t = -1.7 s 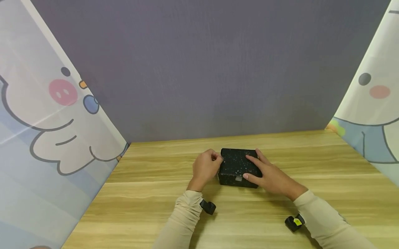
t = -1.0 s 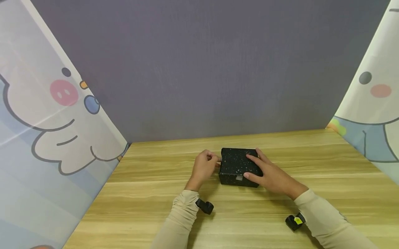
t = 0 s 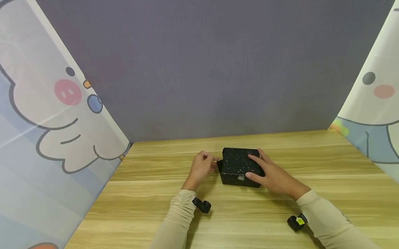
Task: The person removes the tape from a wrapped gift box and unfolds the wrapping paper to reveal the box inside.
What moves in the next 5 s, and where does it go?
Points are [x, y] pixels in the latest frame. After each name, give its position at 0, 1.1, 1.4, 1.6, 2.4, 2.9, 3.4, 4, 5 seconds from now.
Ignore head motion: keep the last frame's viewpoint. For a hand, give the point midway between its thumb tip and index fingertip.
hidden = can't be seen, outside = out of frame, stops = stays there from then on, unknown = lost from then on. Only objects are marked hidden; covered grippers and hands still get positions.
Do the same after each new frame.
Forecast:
piece of clear tape: [215, 160] [208, 166] [208, 167] [209, 167] hidden hidden hidden [244, 195] [244, 195]
left hand: [212, 159] [202, 167] [202, 170] [202, 172] [223, 177] [230, 185] [235, 187] [241, 181] [230, 183]

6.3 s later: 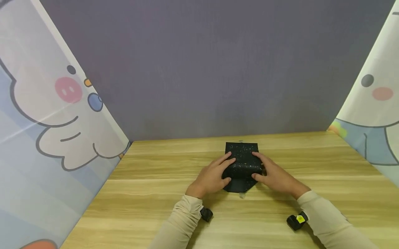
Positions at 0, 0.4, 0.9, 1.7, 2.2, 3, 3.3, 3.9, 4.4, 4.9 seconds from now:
black speckled wrapping paper: [242, 165] [242, 165] [241, 164] [239, 163] [238, 162] [232, 162] [229, 162] [226, 164] [224, 167] [223, 167]
left hand: [234, 171] [235, 170] [233, 167] [231, 165] [225, 162] [211, 151] [202, 151] [206, 169] [213, 180] [217, 179]

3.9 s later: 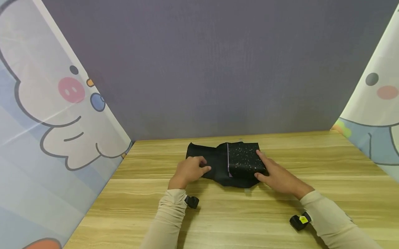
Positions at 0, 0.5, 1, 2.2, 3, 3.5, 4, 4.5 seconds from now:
left hand: [208, 169] [215, 180] [219, 179] [230, 176] stops
right hand: [258, 163] [258, 164] [258, 163] [258, 164] [257, 162] [262, 160] [271, 155] [275, 150]

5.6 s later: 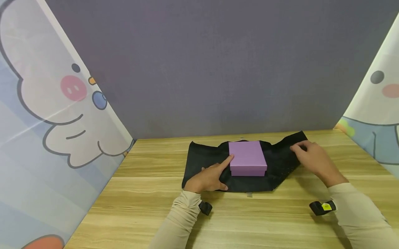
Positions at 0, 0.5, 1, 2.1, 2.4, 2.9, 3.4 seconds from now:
black speckled wrapping paper: [241, 168] [246, 168] stops
left hand: [232, 174] [232, 174] [231, 173] [219, 175] [218, 173] [214, 169] unknown
right hand: [297, 146] [295, 166] [287, 172] stops

